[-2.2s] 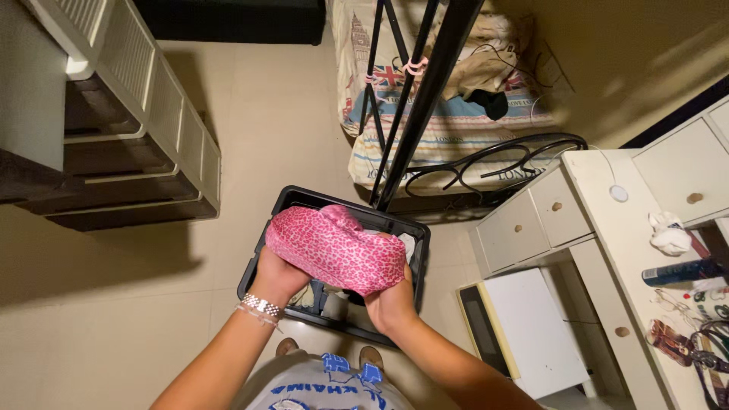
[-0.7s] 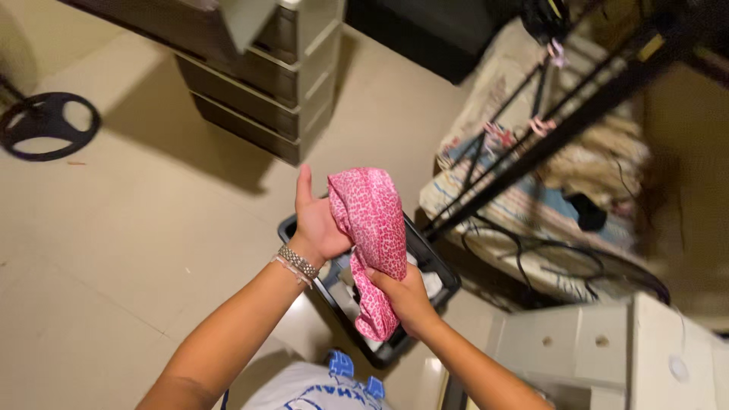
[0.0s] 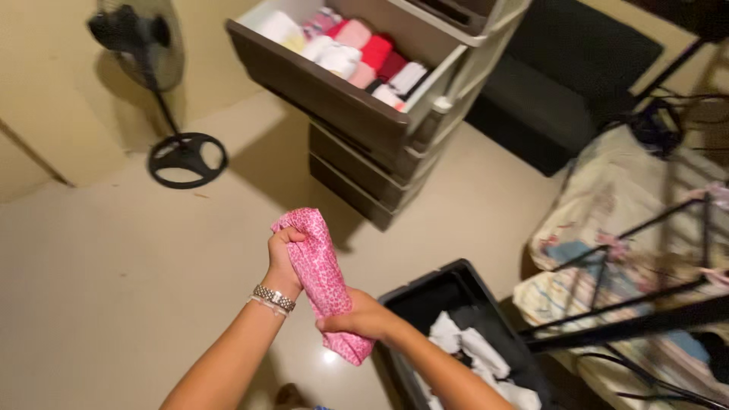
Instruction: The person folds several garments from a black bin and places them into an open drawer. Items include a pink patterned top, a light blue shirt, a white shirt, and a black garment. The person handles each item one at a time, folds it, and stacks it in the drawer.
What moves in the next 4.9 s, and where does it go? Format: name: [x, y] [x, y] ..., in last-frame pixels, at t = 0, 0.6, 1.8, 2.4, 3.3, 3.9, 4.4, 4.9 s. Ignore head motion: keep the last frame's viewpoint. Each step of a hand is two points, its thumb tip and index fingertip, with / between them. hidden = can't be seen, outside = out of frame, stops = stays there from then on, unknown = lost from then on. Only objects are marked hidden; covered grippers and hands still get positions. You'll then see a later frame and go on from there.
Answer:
pink leopard-print top: [321, 282] [240, 219] [352, 18] [358, 64] [352, 55] [354, 60] stops
left hand: [299, 233]/[316, 225] [224, 191]/[243, 181] [365, 10]/[377, 10] [379, 62]/[385, 64] [378, 66]/[382, 69] [372, 66]/[380, 72] [372, 56]/[371, 51] [380, 62]/[379, 63]
right hand: [323, 324]/[317, 300] [251, 264]/[250, 242] [346, 63]/[354, 62] [343, 96]/[351, 106] [363, 61]/[384, 54] [372, 68]/[389, 67] [353, 73]/[369, 72] [362, 76]/[374, 85]

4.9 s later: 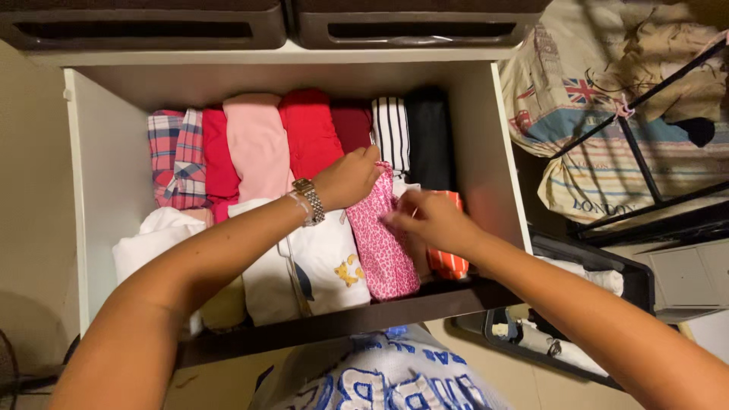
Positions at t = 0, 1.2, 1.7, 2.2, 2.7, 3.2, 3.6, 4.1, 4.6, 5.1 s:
pink leopard-print top: [378, 237] [389, 246] [389, 232] [385, 235] [384, 239] [383, 244] [441, 286] [441, 286] hidden hidden
left hand: [380, 168]/[370, 162] [375, 201]/[372, 184] [383, 221]/[391, 201] [371, 225]/[389, 195] [374, 229]/[383, 192] [371, 232]/[383, 198] [426, 232]/[438, 189] outside outside outside
right hand: [390, 223]/[401, 210] [388, 230]/[395, 225] [373, 274]/[381, 266] [365, 286]/[366, 280] [379, 290]/[377, 270] [375, 288]/[371, 269] [614, 294]/[608, 287] outside outside outside

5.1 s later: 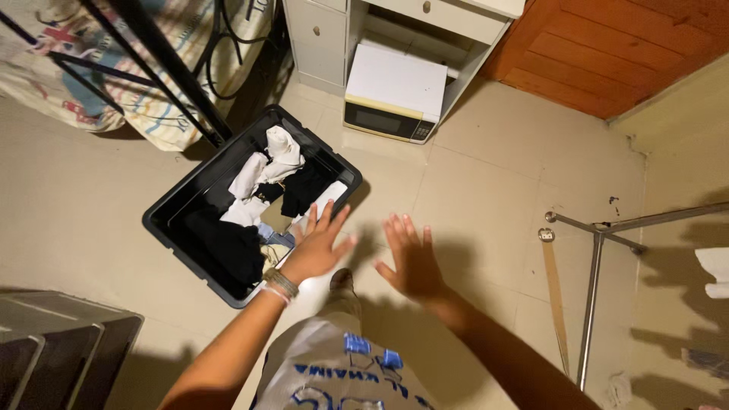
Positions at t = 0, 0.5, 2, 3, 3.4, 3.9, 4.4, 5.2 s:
light blue shirt: [271, 235] [271, 235] [271, 235] [271, 235] [271, 235] [279, 247] [263, 214] [306, 166]
left hand: [351, 238]/[346, 207] [281, 158]/[317, 141] [257, 221]/[242, 217] [270, 244]/[265, 240] [267, 247]/[259, 246] [267, 255]/[265, 256] [258, 237]/[249, 237] [294, 188]/[293, 183]
right hand: [380, 263]/[390, 222] [423, 130]/[385, 135] [296, 205]/[278, 195] [295, 206]/[274, 195] [296, 204]/[275, 196] [296, 201]/[278, 197] [294, 205]/[273, 190] [316, 204]/[307, 203]

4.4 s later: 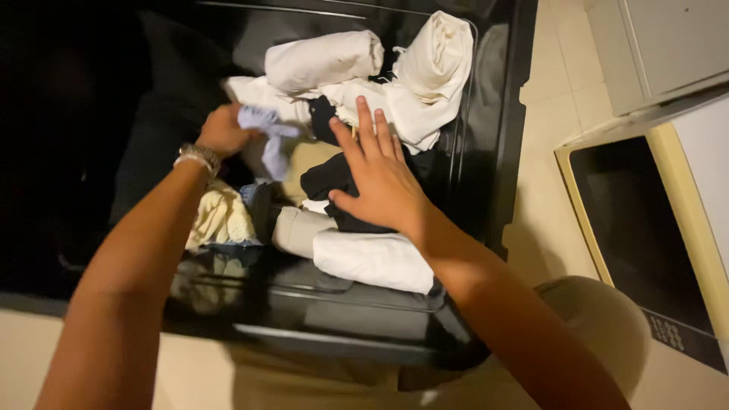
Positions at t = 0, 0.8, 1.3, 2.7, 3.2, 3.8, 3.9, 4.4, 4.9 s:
right hand: [336, 197]/[337, 121] outside unknown

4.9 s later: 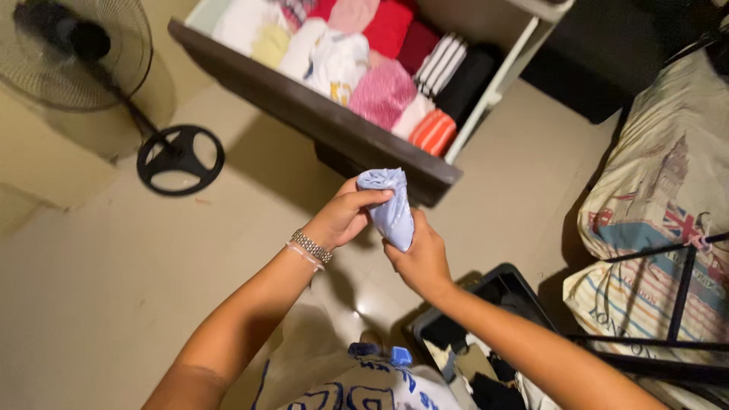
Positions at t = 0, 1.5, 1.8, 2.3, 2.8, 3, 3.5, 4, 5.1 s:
light blue shirt: [390, 207] [403, 147] [407, 122] [394, 129] [384, 128] [383, 133] [393, 130] [398, 126] [417, 140]
left hand: [387, 192]/[396, 176] [424, 126]/[421, 112] [404, 100]/[411, 91] [359, 117]/[397, 87] [354, 129]/[393, 87] [353, 127]/[390, 83] [357, 132]/[396, 87] [359, 136]/[397, 96] [339, 106]/[368, 79]
right hand: [388, 240]/[401, 215] [417, 150]/[427, 143] [408, 141]/[415, 123] [391, 140]/[395, 112] [358, 144]/[389, 128] [359, 146]/[398, 129] [365, 151]/[414, 106] [364, 154]/[413, 113] [336, 151]/[379, 124]

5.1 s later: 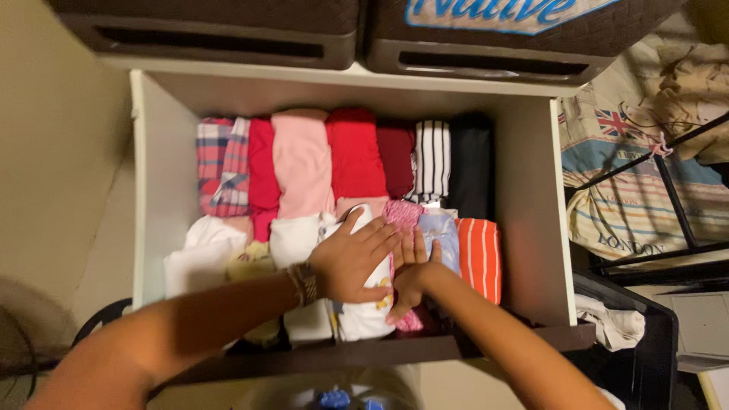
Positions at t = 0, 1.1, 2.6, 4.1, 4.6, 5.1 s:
wide plastic drawer with brown front: [347, 222] [368, 275] outside hidden hidden hidden
left hand: [384, 294]/[392, 235] [303, 396]/[326, 354] outside outside outside outside
right hand: [393, 329]/[398, 246] [458, 377]/[469, 332] outside outside outside outside

